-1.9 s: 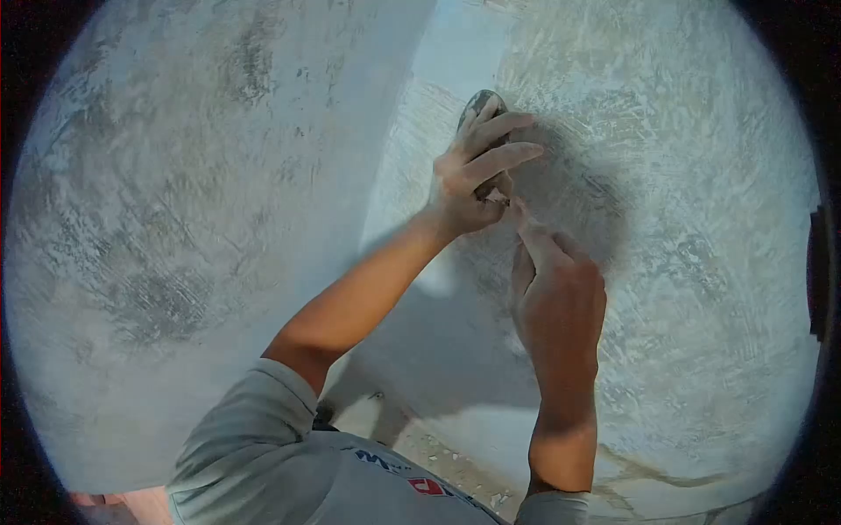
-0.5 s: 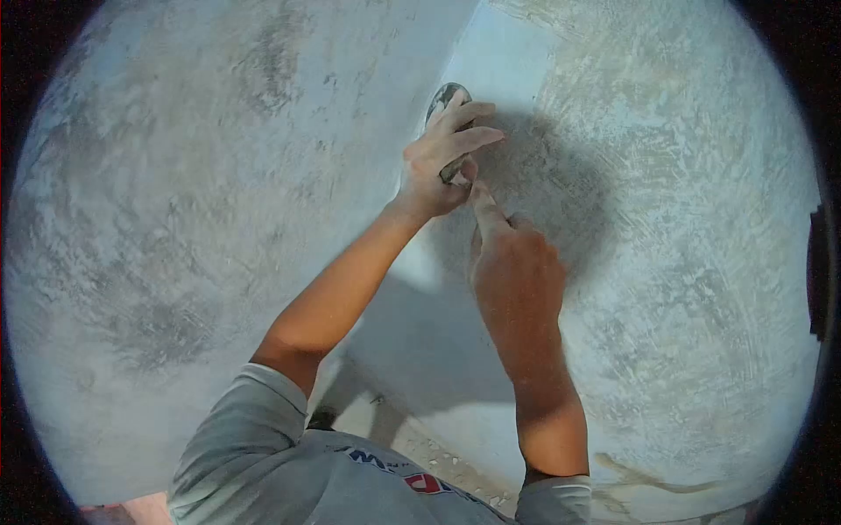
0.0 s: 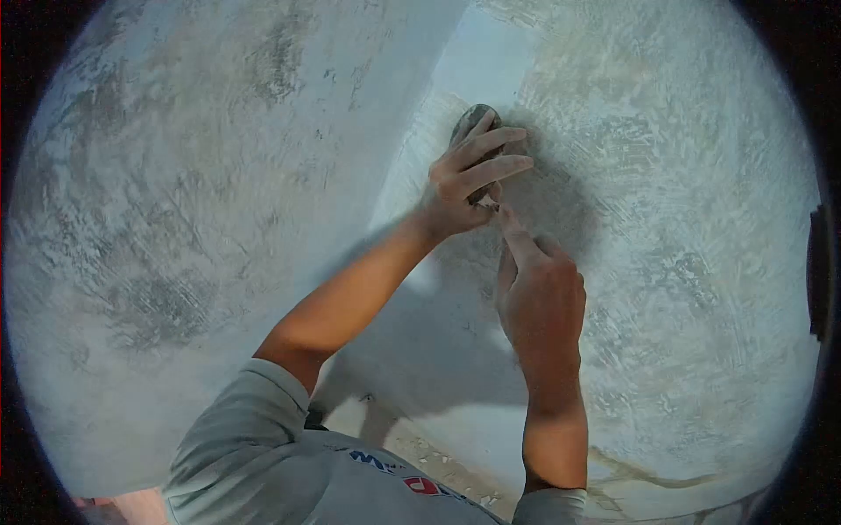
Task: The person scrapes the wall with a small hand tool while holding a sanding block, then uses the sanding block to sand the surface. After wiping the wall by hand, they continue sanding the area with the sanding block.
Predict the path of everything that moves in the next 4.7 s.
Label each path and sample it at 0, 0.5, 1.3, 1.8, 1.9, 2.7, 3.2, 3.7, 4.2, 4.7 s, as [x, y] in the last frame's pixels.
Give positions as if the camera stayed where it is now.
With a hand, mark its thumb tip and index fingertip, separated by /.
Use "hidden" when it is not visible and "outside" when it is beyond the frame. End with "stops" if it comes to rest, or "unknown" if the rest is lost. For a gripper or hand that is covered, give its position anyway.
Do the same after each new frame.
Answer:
oval-bladed metal hand trowel: [481, 168] [443, 139] [444, 138] [471, 180] [467, 165] [453, 176] [451, 155] [432, 258] [438, 427] [470, 356]
left hand: [511, 185]/[532, 167] [483, 165]/[485, 134] [475, 154]/[481, 129] [487, 203]/[510, 199] [490, 194]/[507, 182] [466, 218]/[485, 202] [470, 189]/[483, 172] [431, 270]/[462, 259] [437, 456]/[446, 414] [477, 380]/[497, 361]
right hand: [509, 253]/[514, 215] [474, 222]/[476, 183] [474, 218]/[473, 183] [490, 256]/[488, 218] [485, 243]/[483, 207] [459, 252]/[459, 217] [461, 237]/[465, 199] [437, 315]/[444, 286] [448, 458]/[451, 441] [473, 415]/[479, 393]

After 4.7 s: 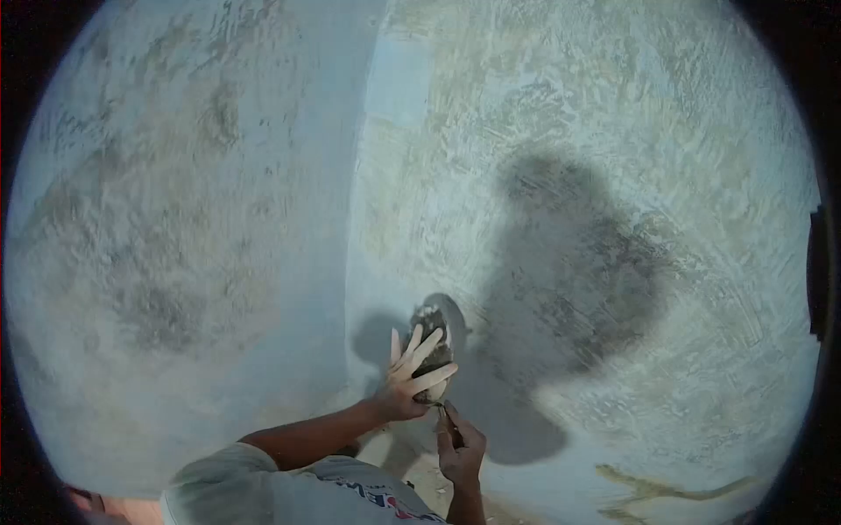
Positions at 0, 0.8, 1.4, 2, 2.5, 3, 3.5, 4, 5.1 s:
oval-bladed metal hand trowel: [432, 365] [444, 165] [377, 118] [468, 170] [409, 139] [376, 126] [438, 160] [366, 126] [361, 119]
left hand: [441, 389]/[456, 368] [473, 200]/[489, 175] [406, 138]/[409, 109] [494, 206]/[514, 164] [436, 168]/[441, 124] [396, 132]/[405, 99] [471, 198]/[482, 144] [381, 142]/[390, 104] [376, 133]/[385, 97]
right hand: [440, 426]/[448, 404] [509, 266]/[486, 212] [430, 175]/[414, 139] [523, 259]/[516, 214] [463, 199]/[452, 167] [422, 177]/[427, 157] [502, 234]/[488, 194] [397, 168]/[410, 154] [395, 151]/[410, 150]

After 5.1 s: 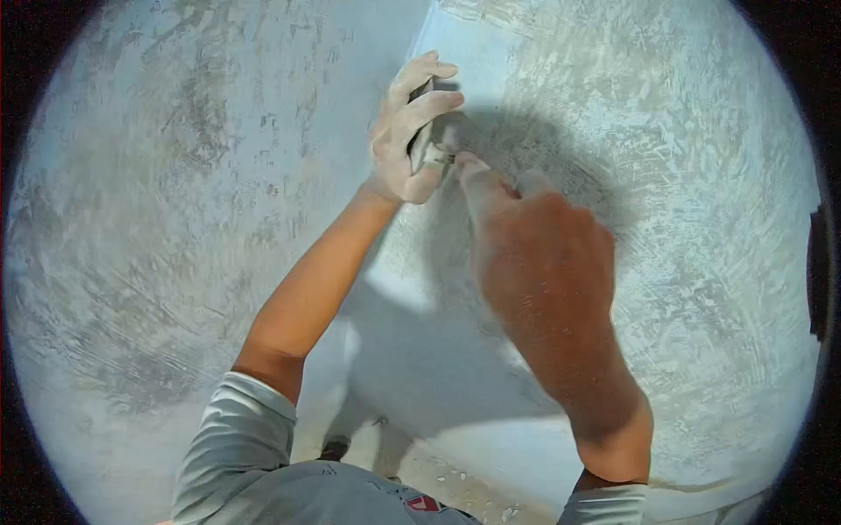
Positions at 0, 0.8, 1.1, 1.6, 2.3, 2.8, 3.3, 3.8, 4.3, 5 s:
oval-bladed metal hand trowel: [427, 131] [549, 230] [459, 155] [486, 180] [468, 170] [474, 172] [538, 224] [437, 150] [559, 250] [439, 153]
left hand: [439, 149]/[460, 101] [568, 263]/[595, 203] [490, 177]/[497, 123] [521, 208]/[529, 147] [504, 206]/[505, 154] [492, 202]/[522, 154] [560, 274]/[592, 222] [458, 174]/[478, 134] [580, 297]/[611, 250] [465, 176]/[481, 131]
right hand: [489, 195]/[504, 192] [603, 325]/[598, 279] [523, 240]/[515, 201] [552, 276]/[543, 234] [527, 271]/[527, 225] [541, 274]/[535, 236] [585, 324]/[583, 280] [494, 235]/[489, 200] [598, 346]/[599, 304] [501, 235]/[495, 201]

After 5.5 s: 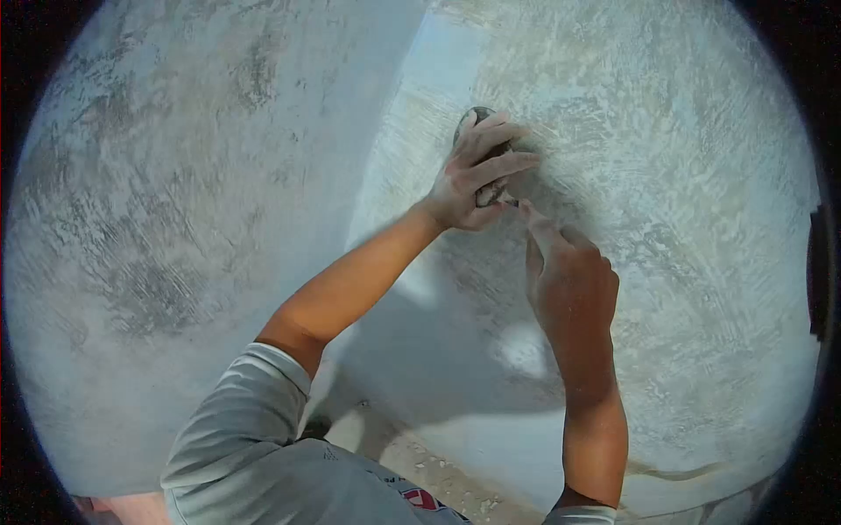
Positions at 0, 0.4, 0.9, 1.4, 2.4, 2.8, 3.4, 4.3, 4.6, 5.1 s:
oval-bladed metal hand trowel: [490, 168] [463, 148] [429, 127] [490, 168] [504, 179] [458, 133] [478, 156] [448, 136] [516, 189] [487, 162]
left hand: [514, 200]/[533, 163] [482, 181]/[503, 140] [455, 158]/[470, 116] [511, 199]/[536, 169] [529, 220]/[552, 183] [482, 167]/[503, 131] [503, 190]/[527, 157] [476, 171]/[495, 138] [546, 238]/[566, 200] [513, 204]/[531, 174]
right hand: [535, 244]/[532, 209] [507, 212]/[502, 184] [475, 186]/[471, 158] [534, 240]/[530, 215] [545, 255]/[543, 225] [508, 201]/[502, 172] [525, 230]/[523, 197] [499, 200]/[492, 175] [562, 269]/[556, 236] [524, 241]/[520, 208]

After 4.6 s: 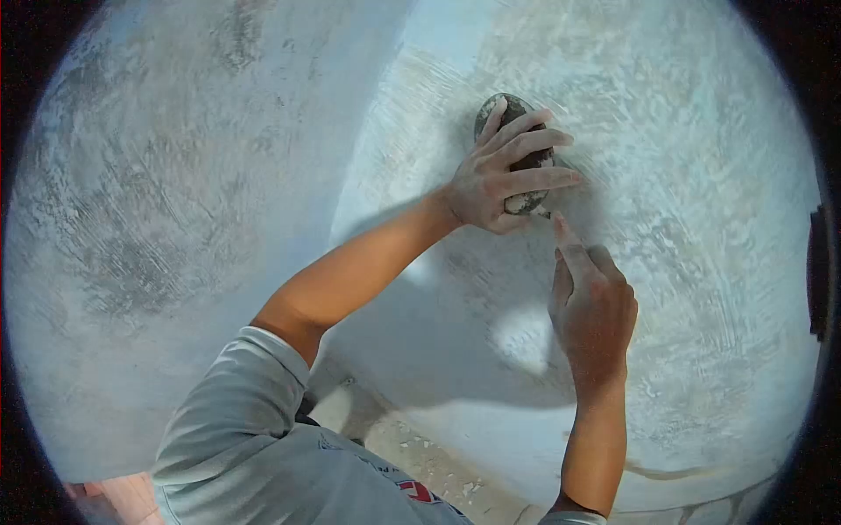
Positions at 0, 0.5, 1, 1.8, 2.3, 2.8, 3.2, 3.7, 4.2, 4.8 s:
oval-bladed metal hand trowel: [520, 165] [490, 135] [506, 149] [440, 84] [554, 165] [464, 70] [442, 60] [537, 118] [403, 46] [528, 118]
left hand: [550, 222]/[574, 182] [515, 182]/[537, 151] [534, 186]/[560, 158] [447, 108]/[477, 76] [573, 219]/[600, 179] [488, 96]/[509, 61] [457, 84]/[489, 48] [563, 158]/[592, 121] [423, 67]/[441, 26] [562, 165]/[583, 122]
right hand: [565, 257]/[560, 220] [526, 223]/[523, 187] [552, 238]/[546, 193] [486, 150]/[478, 112] [589, 267]/[588, 225] [520, 140]/[508, 105] [503, 126]/[495, 102] [587, 202]/[583, 170] [449, 94]/[455, 92] [580, 212]/[573, 173]

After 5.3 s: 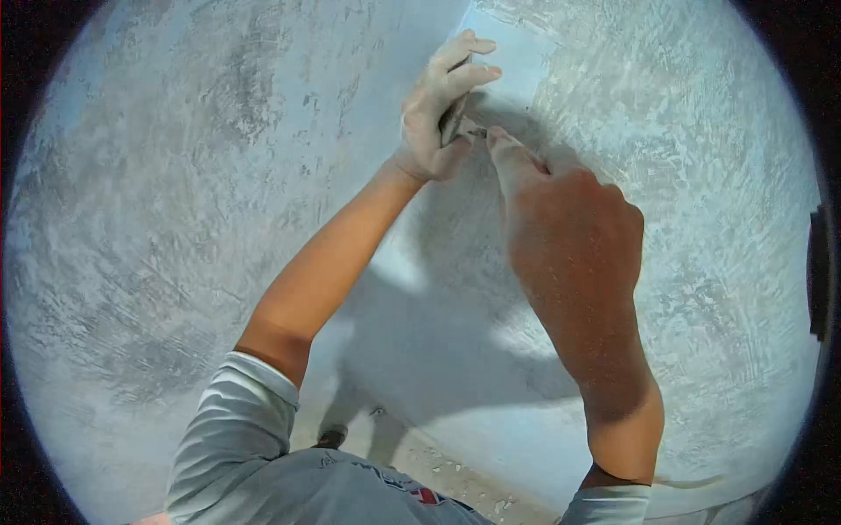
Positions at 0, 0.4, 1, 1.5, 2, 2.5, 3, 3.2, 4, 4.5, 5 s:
oval-bladed metal hand trowel: [453, 105] [577, 183] [513, 135] [547, 158] [570, 183] [479, 119] [613, 220] [581, 192] [571, 193] [547, 172] [499, 143]
left hand: [482, 130]/[500, 77] [604, 231]/[631, 187] [536, 156]/[561, 117] [570, 194]/[599, 150] [576, 208]/[620, 176] [504, 132]/[523, 92] [625, 252]/[659, 218] [605, 232]/[631, 194] [583, 216]/[622, 188] [567, 197]/[592, 156] [513, 167]/[540, 123]
right hand: [522, 179]/[530, 178] [628, 286]/[620, 242] [575, 215]/[567, 181] [600, 252]/[598, 219] [616, 270]/[613, 237] [541, 193]/[543, 179] [644, 316]/[645, 282] [625, 288]/[624, 246] [616, 289]/[608, 250] [599, 260]/[591, 217] [559, 225]/[553, 192]

